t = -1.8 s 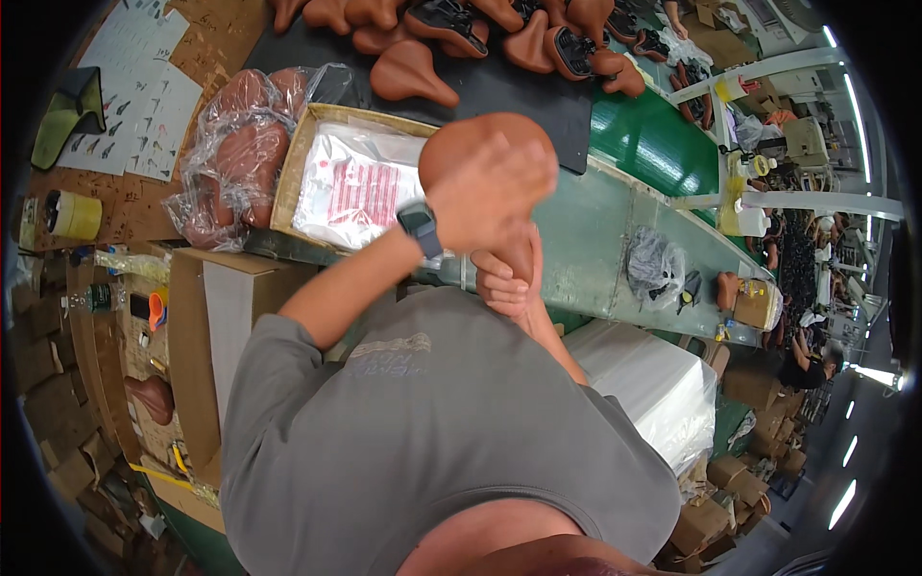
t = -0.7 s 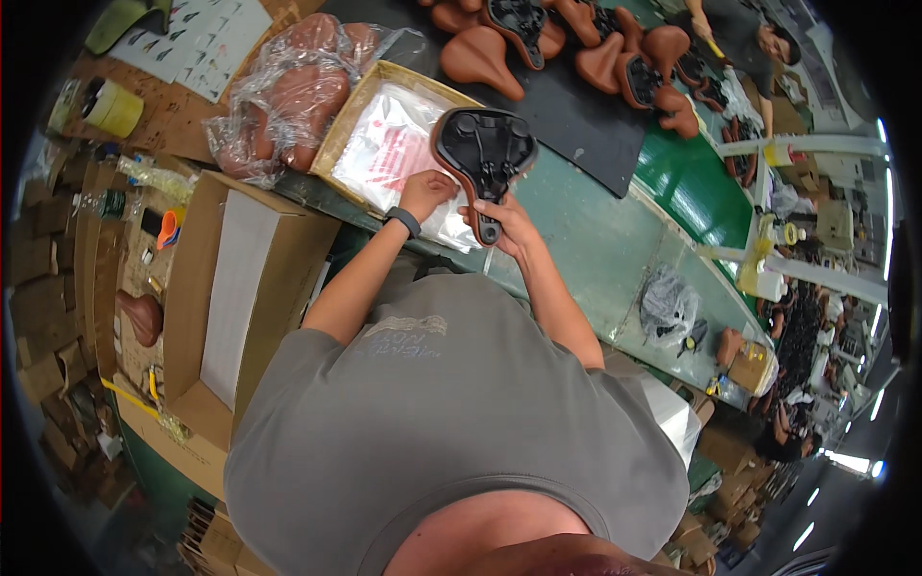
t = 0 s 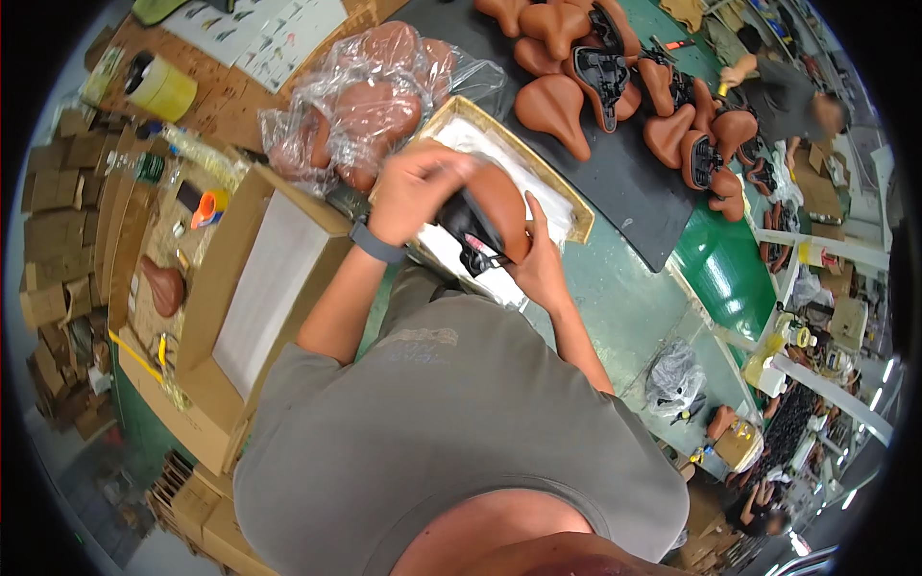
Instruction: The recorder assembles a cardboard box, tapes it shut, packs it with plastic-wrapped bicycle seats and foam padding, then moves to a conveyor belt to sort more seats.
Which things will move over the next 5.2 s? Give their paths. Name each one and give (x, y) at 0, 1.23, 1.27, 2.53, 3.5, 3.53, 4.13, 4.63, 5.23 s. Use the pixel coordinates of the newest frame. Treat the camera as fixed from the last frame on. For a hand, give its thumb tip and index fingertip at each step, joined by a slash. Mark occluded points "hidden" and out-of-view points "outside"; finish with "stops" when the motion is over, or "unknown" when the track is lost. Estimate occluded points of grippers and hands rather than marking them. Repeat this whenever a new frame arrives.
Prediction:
brown bicycle seat: (553, 112) (628, 302) (631, 308) (602, 356) (532, 217) (521, 217) outside (418, 0) hidden
brown bicycle seat: (601, 79) (601, 79) (601, 79) (601, 79) (601, 79) (601, 79) (598, 98) (571, 92) (570, 196)
clear plastic bag with red print: hidden (505, 236) (505, 236) (477, 210) (445, 200) (448, 195) outside outside hidden
left hand: (466, 183)/(470, 180) (541, 254)/(530, 215) (556, 280)/(546, 225) (504, 235)/(503, 234) (430, 170)/(435, 187) (445, 163)/(449, 179) outside (442, 131)/(442, 121) (626, 276)/(657, 244)
right hand: (498, 256)/(525, 201) (629, 354)/(576, 306) (634, 358)/(577, 318) (569, 378)/(578, 365) (518, 278)/(533, 245) (513, 273)/(536, 237) (581, 138)/(618, 132) (545, 119)/(575, 119) (627, 275)/(568, 251)

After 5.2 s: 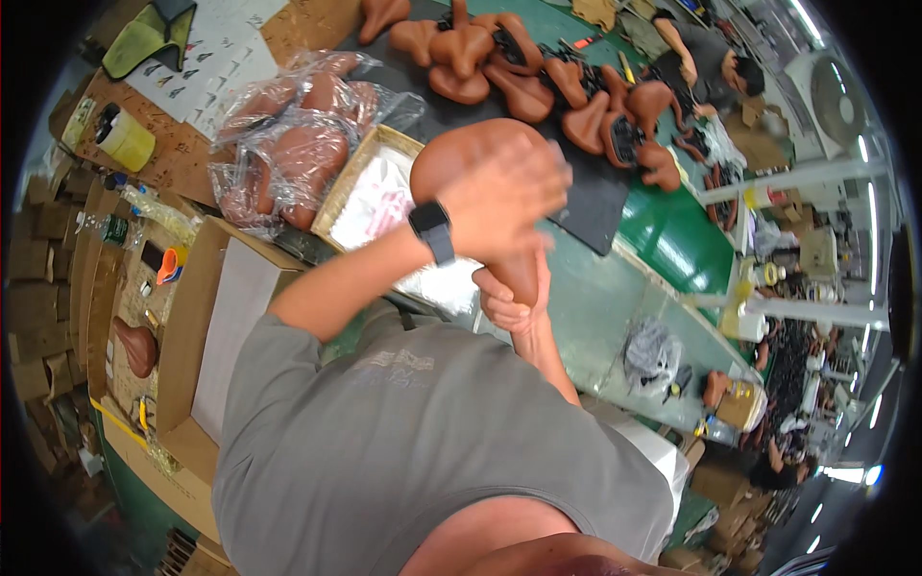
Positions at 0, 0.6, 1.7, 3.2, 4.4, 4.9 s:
brown bicycle seat: (483, 180) (585, 338) (450, 160) hidden hidden hidden
brown bicycle seat: (461, 48) (461, 48) (461, 48) (475, 65) (576, 340) (458, 245)
clear plastic bag with red print: (386, 209) (412, 228) (372, 179) hidden hidden hidden
clear plastic bag with red print: hidden hidden hidden (405, 209) (414, 228) (399, 221)
left hand: (543, 227)/(563, 190) (472, 259)/(466, 255) (355, 162)/(358, 155) (331, 197)/(312, 183) (467, 250)/(465, 249) (404, 227)/(407, 227)
right hand: (553, 237)/(488, 225) (550, 375)/(565, 360) (451, 221)/(433, 206) (510, 103)/(479, 100) (558, 383)/(573, 360) (462, 293)/(459, 276)

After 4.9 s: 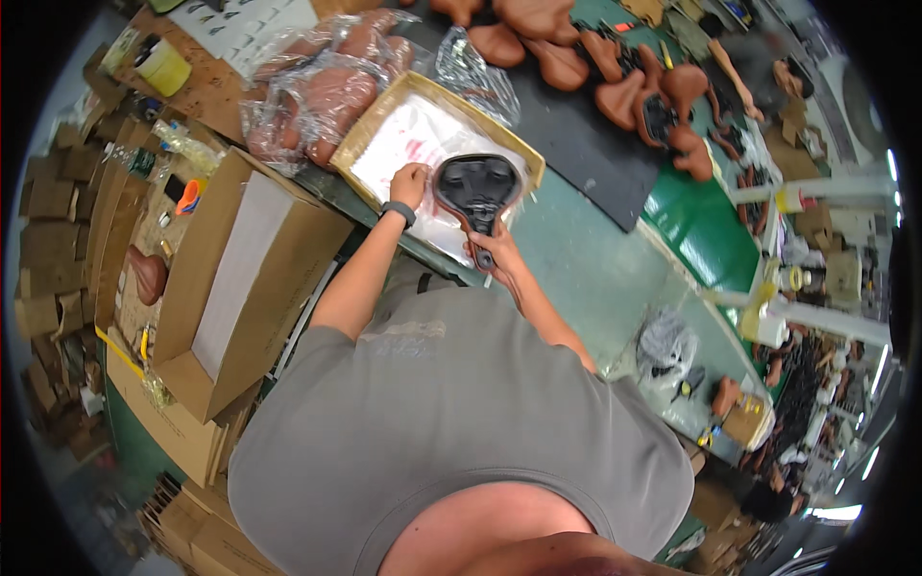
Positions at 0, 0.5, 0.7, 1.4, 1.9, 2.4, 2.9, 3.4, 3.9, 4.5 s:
brown bicycle seat: (477, 194) (527, 136) (471, 131) (416, 52) stops
brown bicycle seat: (559, 65) (559, 65) (559, 65) (562, 69) (578, 230) (550, 279) (517, 199) (497, 155) (413, 11) outside
brown bicycle seat: (536, 13) (536, 13) (536, 13) (536, 13) (536, 13) (536, 13) (536, 13) (536, 13) (552, 37) (585, 153)
clear plastic bag with red print: (421, 166) (420, 149) (444, 102) (413, 52) stops
clear plastic bag with red print: hidden hidden hidden (438, 117) (435, 166) (440, 177) (439, 172) (433, 156) (389, 17) outside
clear plastic bag with red print: hidden hidden hidden hidden hidden hidden hidden hidden (445, 120) (441, 157)
left hand: (423, 168)/(426, 169) (343, 103)/(351, 101) (438, 43)/(444, 51) (352, 80)/(343, 72) (491, 217)/(487, 209) (475, 196)/(476, 203) (476, 224)/(476, 223) (418, 109)/(427, 114) (319, 27)/(322, 27) (488, 202)/(485, 198)
right hand: (472, 236)/(472, 221) (508, 174)/(499, 153) (476, 154)/(498, 114) (573, 70)/(567, 81) (554, 248)/(541, 255) (537, 314)/(580, 296) (504, 249)/(497, 232) (496, 199)/(513, 150) (560, 37)/(582, 49) (580, 191)/(604, 190)

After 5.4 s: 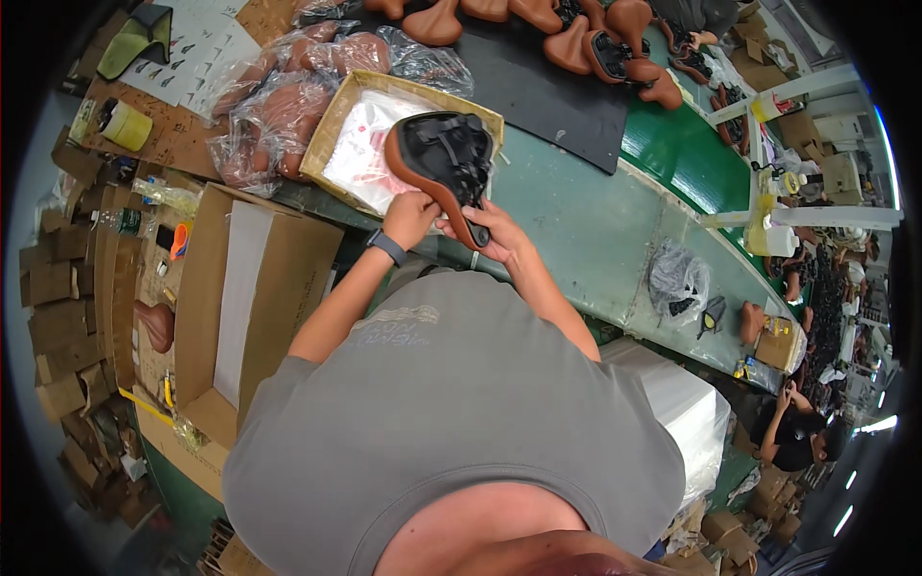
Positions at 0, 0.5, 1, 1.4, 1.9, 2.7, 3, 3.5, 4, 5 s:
brown bicycle seat: (441, 163) (517, 147) (417, 84) hidden hidden hidden hidden hidden hidden hidden
brown bicycle seat: (608, 55) (608, 55) (608, 55) (604, 57) (526, 207) (501, 218) (501, 231) (568, 184) (477, 164) (432, 48)
clear plastic bag with red print: (382, 161) (402, 135) (404, 13) hidden hidden hidden hidden hidden hidden hidden
clear plastic bag with red print: hidden hidden (405, 153) (405, 153) (401, 160) (408, 155) (409, 155) (413, 157) (412, 166) (406, 32)
left hand: (436, 204)/(433, 207) (321, 129)/(331, 130) (321, 19)/(326, 17) (291, 99)/(277, 100) (465, 183)/(458, 177) (415, 180)/(415, 183) (413, 174)/(411, 182) (448, 162)/(453, 163) (445, 206)/(453, 207) (338, 41)/(346, 42)
right hand: (466, 210)/(453, 193) (507, 189)/(488, 163) (540, 62)/(529, 61) (607, 72)/(604, 73) (517, 239)/(517, 237) (534, 232)/(546, 205) (504, 267)/(524, 255) (592, 225)/(534, 211) (484, 208)/(475, 198) (426, 58)/(436, 51)

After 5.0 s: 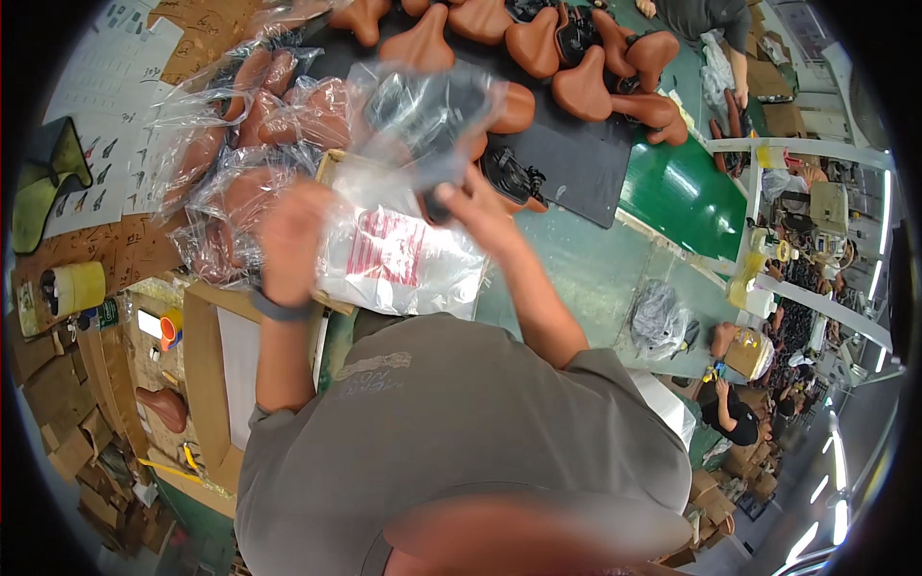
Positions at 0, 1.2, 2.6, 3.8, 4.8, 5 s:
brown bicycle seat: (429, 127) (320, 120) stops
brown bicycle seat: hidden (604, 345) (460, 274) (222, 68) hidden hidden
brown bicycle seat: (507, 108) (507, 108) (507, 108) (501, 105) (556, 331) (605, 366)
clear plastic bag with red print: (403, 137) (313, 130) stops
clear plastic bag with red print: (396, 252) (396, 252) (377, 262) (214, 79) hidden hidden
clear plastic bag with red print: hidden hidden hidden (389, 233) (391, 248) (413, 243)
left hand: (320, 207)/(331, 205) (534, 389)/(563, 377) (434, 293)/(437, 292) (249, 230)/(230, 220) (454, 256)/(450, 255) (449, 244)/(447, 243)
right hand: (437, 193)/(442, 155) (604, 348)/(567, 343) (464, 324)/(456, 301) (445, 106)/(467, 73) (571, 365)/(537, 359) (608, 415)/(579, 393)

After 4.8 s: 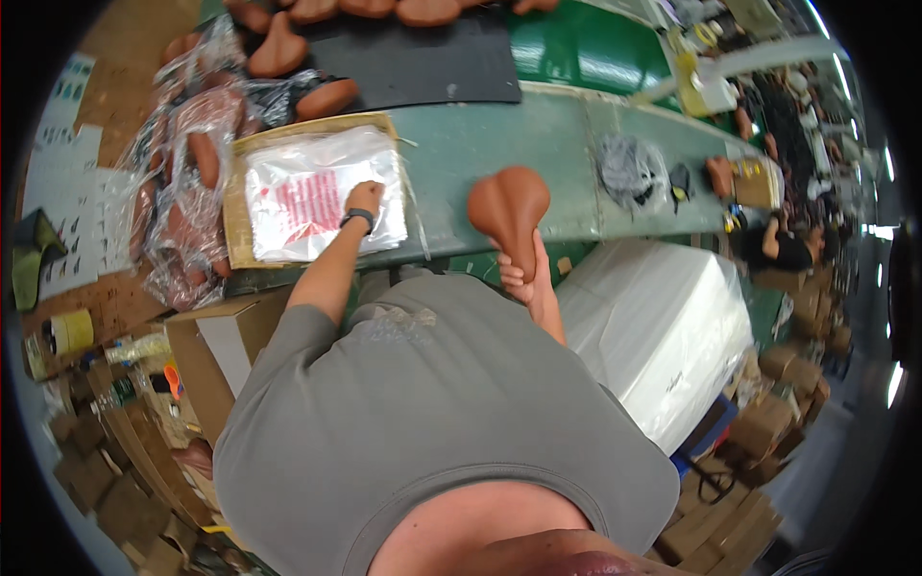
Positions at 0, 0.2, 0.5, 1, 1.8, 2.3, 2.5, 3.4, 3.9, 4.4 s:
brown bicycle seat: (509, 210) (553, 198) (473, 168) (373, 134) (138, 137) hidden hidden hidden hidden hidden
brown bicycle seat: (326, 98) (326, 98) (326, 98) (326, 98) (316, 107) (460, 110) (489, 176) (440, 175) (341, 188) (151, 127)
clear plastic bag with red print: (317, 199) (326, 179) (323, 202) (272, 231) (130, 155) hidden hidden hidden hidden hidden
clear plastic bag with red print: hidden hidden hidden hidden (329, 200) (329, 200) (325, 194) (319, 192) (319, 198) (156, 162)
left hand: (381, 185)/(380, 188) (364, 171)/(366, 173) (338, 202)/(345, 199) (221, 261)/(225, 253) (136, 217)/(129, 221) (292, 208)/(288, 198) (366, 204)/(364, 196) (337, 195)/(344, 201) (309, 194)/(313, 193) (161, 179)/(173, 178)
right hand: (535, 232)/(497, 242) (584, 248)/(529, 231) (475, 244)/(471, 228) (370, 201)/(360, 192) (295, 109)/(295, 76) (456, 118)/(477, 102) (490, 208)/(514, 182) (445, 232)/(447, 205) (369, 219)/(367, 176) (331, 43)/(351, 30)

